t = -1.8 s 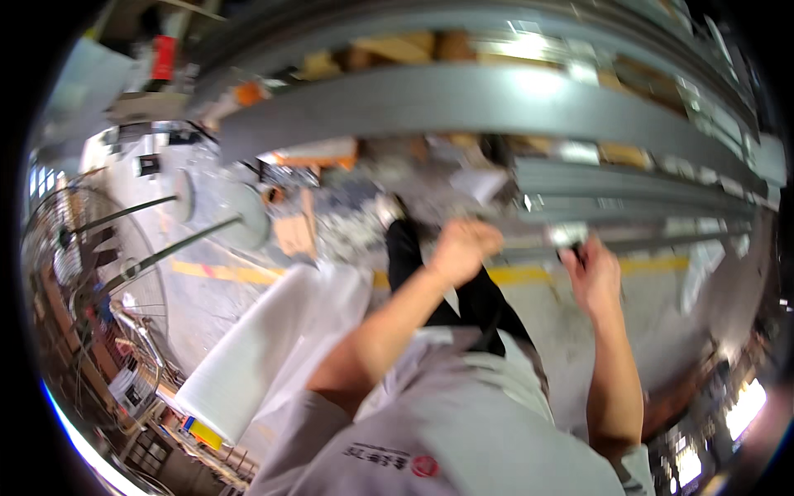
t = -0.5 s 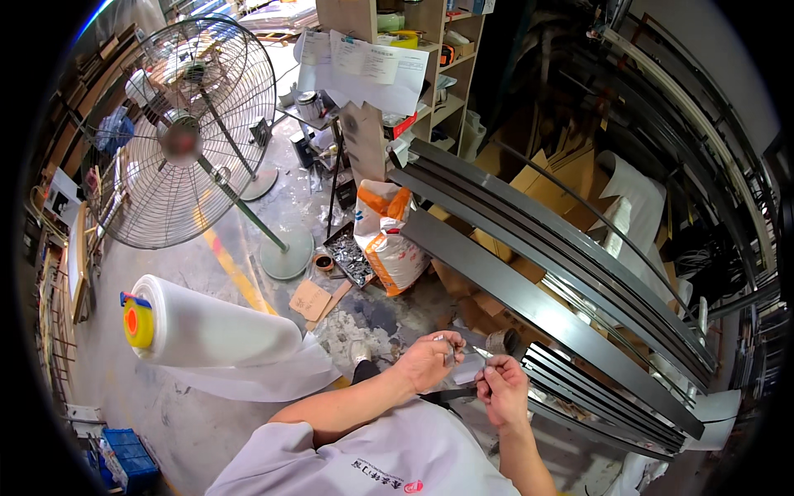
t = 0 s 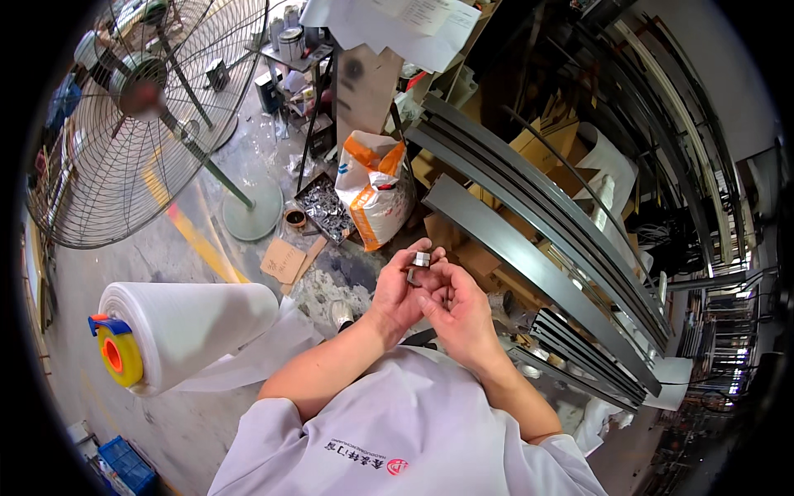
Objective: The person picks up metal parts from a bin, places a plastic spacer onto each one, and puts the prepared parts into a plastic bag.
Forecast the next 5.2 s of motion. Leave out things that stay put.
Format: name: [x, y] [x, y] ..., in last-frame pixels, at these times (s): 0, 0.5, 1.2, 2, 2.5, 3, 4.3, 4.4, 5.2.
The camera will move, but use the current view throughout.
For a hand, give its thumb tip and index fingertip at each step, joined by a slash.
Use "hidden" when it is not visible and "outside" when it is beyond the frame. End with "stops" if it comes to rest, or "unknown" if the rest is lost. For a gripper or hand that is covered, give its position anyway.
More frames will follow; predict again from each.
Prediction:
small clear plastic bag: hidden hidden hidden hidden [404, 93] [458, 73] [300, 209] [306, 202] [275, 179]
small silver metal brackets: [419, 264] [392, 252] [345, 231] hidden hidden [381, 185] [250, 229] [242, 237] [286, 222]
left hand: [413, 249]/[427, 244] [385, 234]/[396, 227] [344, 226]/[341, 218] [348, 229]/[345, 245] [329, 227]/[328, 236] [388, 174]/[380, 192] [267, 224]/[273, 219] [263, 220]/[268, 218] [271, 196]/[287, 198]
right hand: [428, 301]/[434, 270] [399, 295]/[399, 248] [473, 123]/[470, 119] [389, 117]/[378, 113] [415, 88]/[414, 92] [467, 77]/[464, 77] [313, 195]/[315, 204] [315, 195]/[316, 201] [291, 189]/[298, 178]

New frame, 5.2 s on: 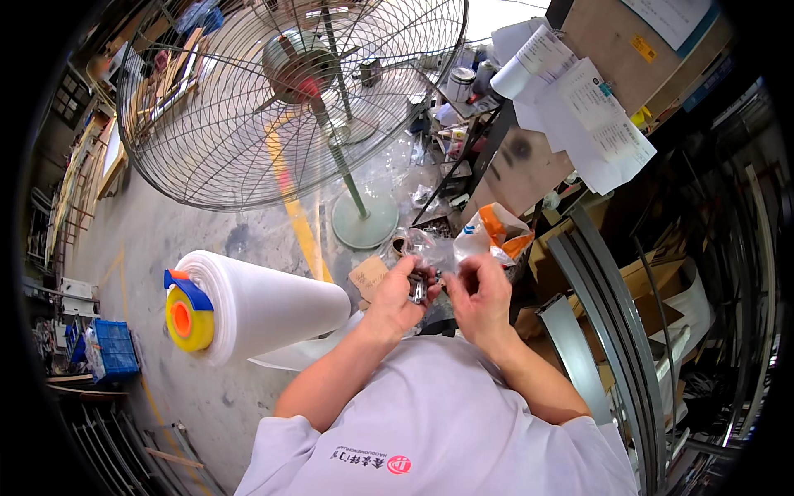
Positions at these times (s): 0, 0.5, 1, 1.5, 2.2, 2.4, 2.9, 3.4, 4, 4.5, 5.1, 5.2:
small clear plastic bag: [428, 250] [415, 238] [428, 249] [432, 269] [436, 280] [430, 275] [425, 250] [429, 244] [430, 274] [423, 292] [414, 329] [413, 333]
small silver metal brackets: [418, 288] [428, 269] [447, 250] [440, 269] [444, 267] [445, 267] hidden hidden hidden hidden hidden hidden
left hand: [413, 257]/[428, 266] [409, 245]/[423, 244] [429, 257]/[437, 269] [423, 264]/[428, 280] [427, 277]/[422, 291] [429, 277]/[422, 289] [414, 262]/[425, 267] [420, 263]/[443, 266] [419, 277]/[431, 289] [418, 302]/[423, 313] [402, 321]/[399, 328] [396, 323]/[390, 331]
right hand: [446, 277]/[456, 270] [434, 279]/[440, 273] [454, 261]/[451, 258] [453, 282]/[459, 282] [458, 281]/[470, 280] [453, 275]/[467, 273] [445, 287]/[451, 275] [423, 304]/[426, 291] [449, 266]/[447, 258] [441, 288]/[437, 278] [419, 321]/[419, 317] [416, 321]/[419, 318]

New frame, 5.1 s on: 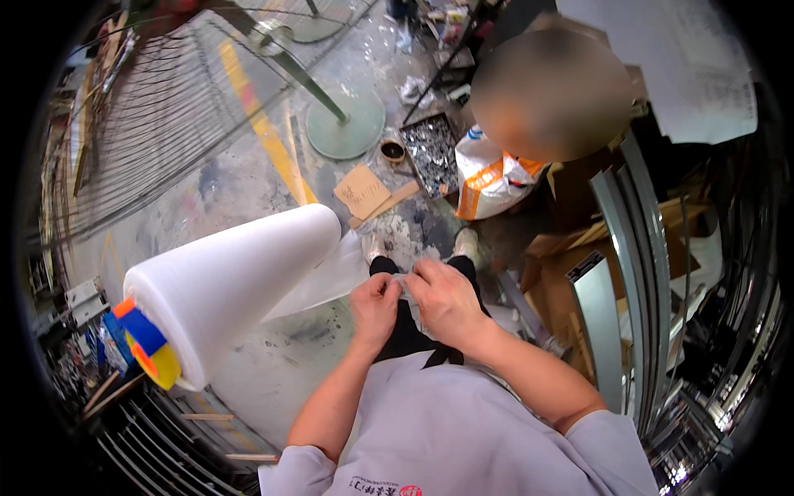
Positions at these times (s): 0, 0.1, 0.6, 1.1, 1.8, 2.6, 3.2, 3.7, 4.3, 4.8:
small clear plastic bag: [412, 298] [411, 294] [398, 248] [439, 245] [441, 248] stops
thin flat metal plates: hidden hidden hidden hidden hidden hidden hidden [442, 193] [419, 187] [426, 170]
left hand: [396, 281]/[393, 289] [390, 277]/[383, 288] [402, 257]/[396, 267] [437, 256]/[431, 260] [442, 261]/[440, 261] [448, 259]/[441, 261] [449, 258]/[443, 260] [451, 258]/[446, 260] [450, 263]/[443, 267] [448, 263]/[440, 266]
right hand: [417, 293]/[418, 287] [414, 280]/[417, 277] [425, 212]/[427, 214] [443, 192]/[453, 180] [451, 182]/[451, 181] [449, 196]/[446, 195] [450, 195]/[447, 196] [443, 192]/[444, 191] [420, 185]/[416, 185] [428, 163]/[426, 172]

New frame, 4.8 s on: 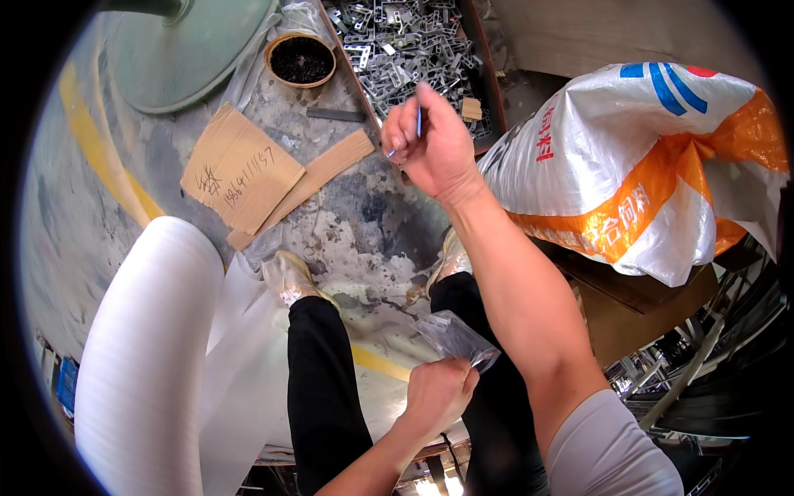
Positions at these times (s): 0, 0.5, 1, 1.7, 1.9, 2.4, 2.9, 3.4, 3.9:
thin flat metal plates: [411, 131] [417, 165] hidden hidden hidden [381, 86] [443, 265] hidden hidden
left hand: [471, 371]/[455, 381] [473, 368]/[458, 377] [481, 368]/[468, 377] [489, 374]/[474, 382] [489, 374]/[473, 382] [473, 370]/[461, 379] [460, 373]/[449, 380] stops
right hand: [415, 106]/[410, 141] [416, 120]/[402, 127] [352, 54]/[357, 49] [351, 67]/[354, 72] [342, 58]/[347, 63] [378, 67]/[379, 83] [419, 214]/[413, 251] [444, 118]/[443, 117] [444, 118]/[448, 119]

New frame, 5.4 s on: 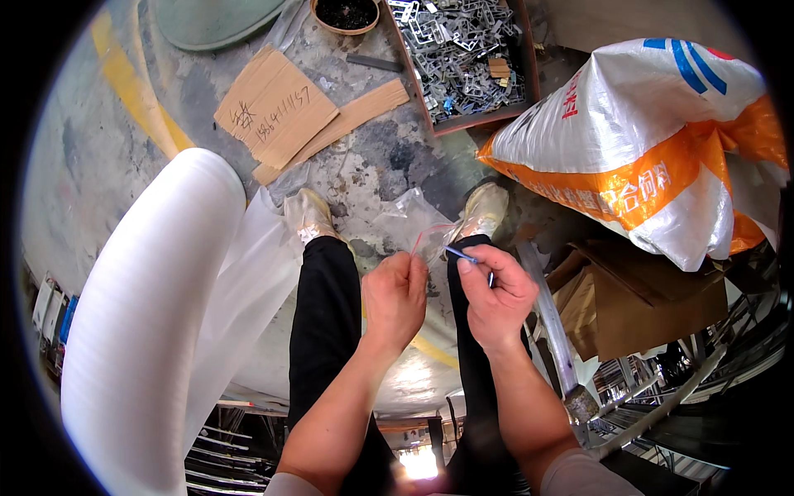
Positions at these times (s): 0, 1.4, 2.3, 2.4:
small clear plastic bag: [416, 223] [430, 230] [436, 237] [436, 237]
thin flat metal plates: [468, 259] [460, 261] [476, 299] [473, 297]
left hand: [419, 258]/[408, 281] [440, 267]/[429, 280] stops
right hand: [461, 262]/[465, 250] [473, 265]/[460, 255] [478, 271]/[463, 258] [478, 271]/[462, 259]

